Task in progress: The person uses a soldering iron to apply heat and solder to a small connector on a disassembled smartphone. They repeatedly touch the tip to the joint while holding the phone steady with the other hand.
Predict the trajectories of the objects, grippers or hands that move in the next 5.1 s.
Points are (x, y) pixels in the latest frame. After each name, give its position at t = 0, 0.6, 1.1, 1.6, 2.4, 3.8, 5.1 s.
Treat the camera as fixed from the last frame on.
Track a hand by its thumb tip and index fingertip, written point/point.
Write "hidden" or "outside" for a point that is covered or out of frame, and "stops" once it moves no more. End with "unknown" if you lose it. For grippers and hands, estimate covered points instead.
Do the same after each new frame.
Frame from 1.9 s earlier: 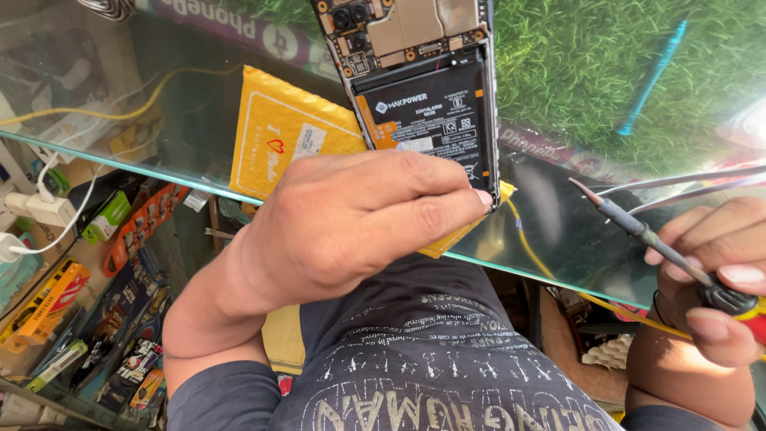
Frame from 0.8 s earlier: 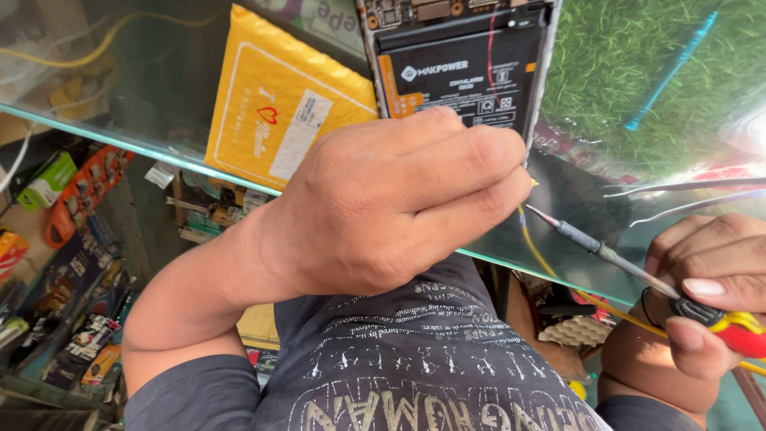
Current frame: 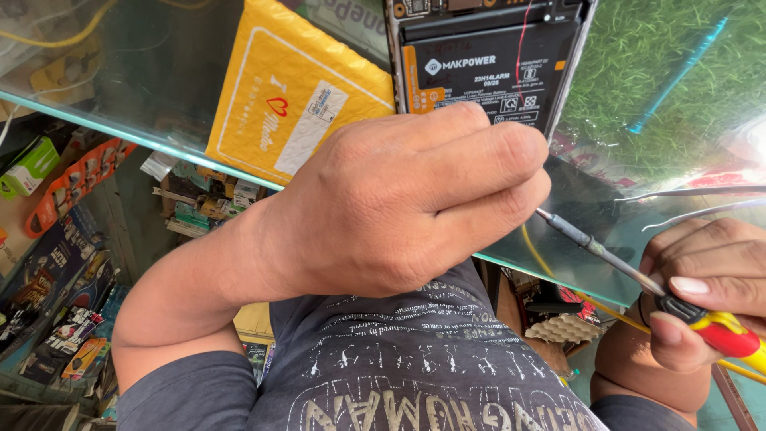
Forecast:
yellow and red soldering iron: (680, 308) (675, 304) (677, 303) (674, 302) (671, 300) (687, 299) (670, 293)
thin red wire: (521, 50) (521, 49) (522, 47) (520, 46) (520, 44) (508, 41) (489, 50)
left hand: (467, 220)/(510, 177) (468, 219)/(509, 179) (466, 218)/(510, 176) (475, 215)/(510, 176) (478, 214)/(509, 174) (475, 202)/(512, 168) (461, 193)/(513, 180)
right hand: (655, 316)/(686, 284) (653, 313)/(686, 283) (653, 317)/(685, 284) (649, 314)/(686, 282) (650, 311)/(679, 277) (664, 311)/(696, 277) (654, 310)/(671, 275)

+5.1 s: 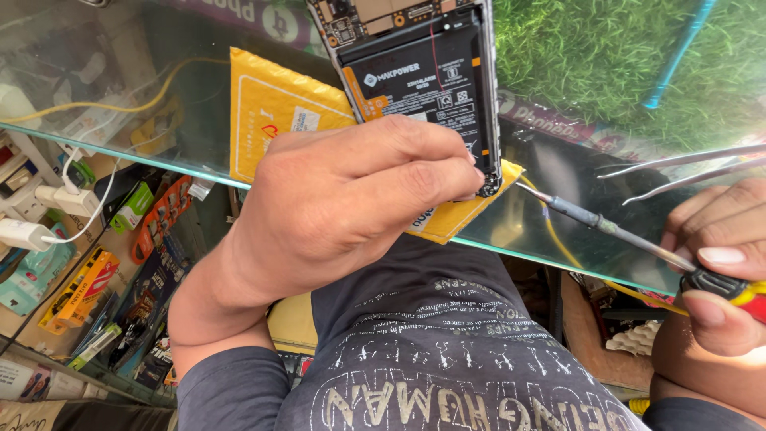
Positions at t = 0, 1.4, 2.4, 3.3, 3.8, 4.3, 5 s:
yellow and red soldering iron: (713, 281) (750, 300) outside (761, 285) (753, 317) (761, 330) (749, 324)
thin red wire: (436, 65) (444, 70) (449, 69) (461, 47) (458, 53) (475, 51) (479, 47)
left hand: (436, 191)/(475, 174) (455, 207)/(466, 188) (451, 210)/(459, 196) (506, 214)/(511, 205) (491, 220)/(504, 206) (482, 250)/(528, 210) (542, 267)/(541, 213)
right hand: (696, 301)/(715, 262) (731, 325)/(750, 265) outside/(760, 281) (538, 222)/(663, 282) (542, 217)/(649, 295) (548, 216)/(656, 306) (535, 220)/(647, 304)

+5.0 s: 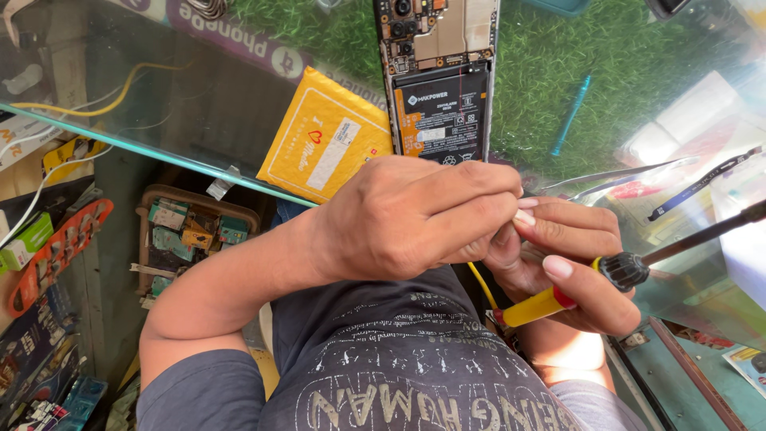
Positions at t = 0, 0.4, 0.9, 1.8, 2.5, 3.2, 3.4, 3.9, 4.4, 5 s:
yellow and red soldering iron: (622, 271) (629, 270) (618, 269) (637, 285) (650, 291) (635, 281) (634, 282) (647, 302) (567, 208) (561, 212)
thin red wire: (461, 102) (467, 103) (466, 102) (462, 101) (462, 108) (461, 116) (458, 117) (454, 108) (452, 100) (458, 97)
left hand: (509, 244)/(510, 203) (481, 231)/(510, 203) (488, 230)/(505, 201) (440, 211)/(462, 185) (448, 204)/(468, 178) (432, 217)/(462, 187) (434, 223)/(455, 186) (441, 199)/(455, 187) (446, 220)/(472, 192) (442, 219)/(472, 194)
right hand: (491, 224)/(570, 267) (500, 221)/(576, 266) (496, 222)/(567, 262) (650, 336)/(615, 270) (656, 339)/(639, 277) (645, 331)/(623, 270) (637, 331)/(622, 271) (631, 350)/(606, 266) (471, 221)/(522, 228) (474, 219)/(515, 231)

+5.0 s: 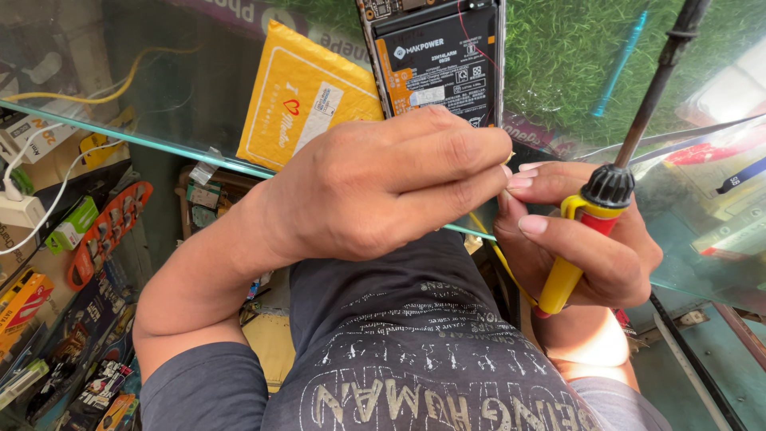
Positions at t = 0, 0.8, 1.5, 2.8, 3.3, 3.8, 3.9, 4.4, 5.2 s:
yellow and red soldering iron: (608, 188) (718, 251) (709, 258) (695, 252) (698, 244) (615, 244) (616, 240) stops
thin red wire: (472, 44) (482, 45) (477, 58) (469, 68) (468, 64) stops
left hand: (452, 200)/(487, 169) (447, 184)/(478, 154) (460, 190)/(475, 164) (450, 187)/(473, 170) (452, 185)/(467, 169) (474, 182)/(478, 164) (471, 183)/(481, 157) (465, 184)/(475, 164) (461, 183)/(476, 172)
right hand: (496, 198)/(546, 212) (699, 380)/(686, 245) (729, 335)/(679, 257) (722, 336)/(679, 243) (685, 283)/(701, 237) (619, 276)/(667, 242) (619, 266)/(664, 238) (621, 265)/(660, 237) (627, 267)/(667, 242)

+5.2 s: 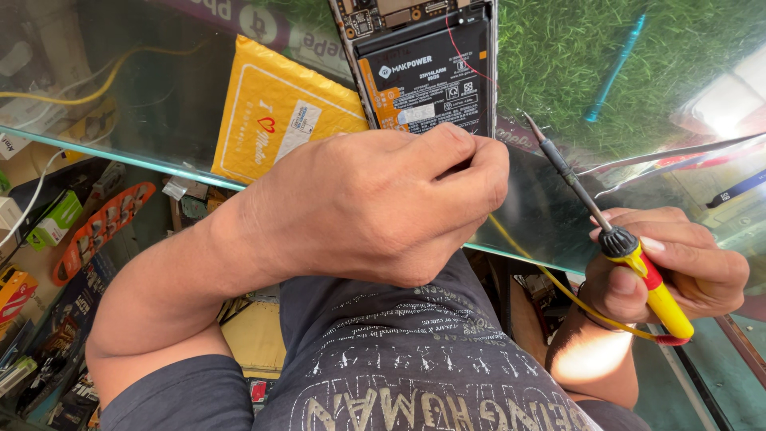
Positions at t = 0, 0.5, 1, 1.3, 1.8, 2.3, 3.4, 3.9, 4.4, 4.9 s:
yellow and red soldering iron: (618, 243) (616, 243) (618, 243) (620, 240) (626, 242) (627, 234) (634, 257) (605, 264) stops
right hand: (624, 271)/(665, 245) (622, 269)/(664, 244) (621, 270)/(663, 244) (626, 270)/(667, 243) (641, 276)/(672, 244) (644, 265)/(670, 236) (670, 286)/(675, 250) (635, 290)/(646, 253) stops

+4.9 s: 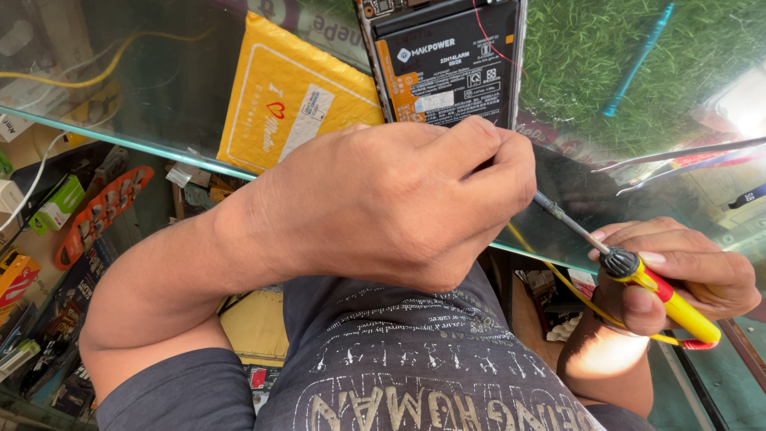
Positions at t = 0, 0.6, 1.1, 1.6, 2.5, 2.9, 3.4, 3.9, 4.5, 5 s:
yellow and red soldering iron: (619, 262) (619, 261) (616, 262) (618, 264) (618, 262) (615, 261) (637, 269) (643, 279) (663, 298) (661, 294)
thin red wire: (490, 44) (491, 45) (489, 43) (490, 43) (490, 43) (490, 43) (486, 46) (485, 52) (522, 57) (530, 45)
left hand: (473, 196)/(482, 180) (484, 201)/(495, 181) (475, 197)/(493, 180) (479, 200)/(493, 181) (478, 198)/(490, 179) (484, 201)/(488, 179) (444, 197)/(473, 167) (453, 199)/(476, 173) (466, 192)/(504, 147) (485, 175)/(499, 164)
right hand: (647, 293)/(662, 252) (648, 289)/(663, 250) (641, 287)/(663, 252) (642, 292)/(661, 252) (641, 287)/(661, 252) (641, 288)/(661, 252) (676, 298)/(685, 254) (683, 330)/(675, 266) (697, 354)/(655, 290) (692, 347)/(663, 284)

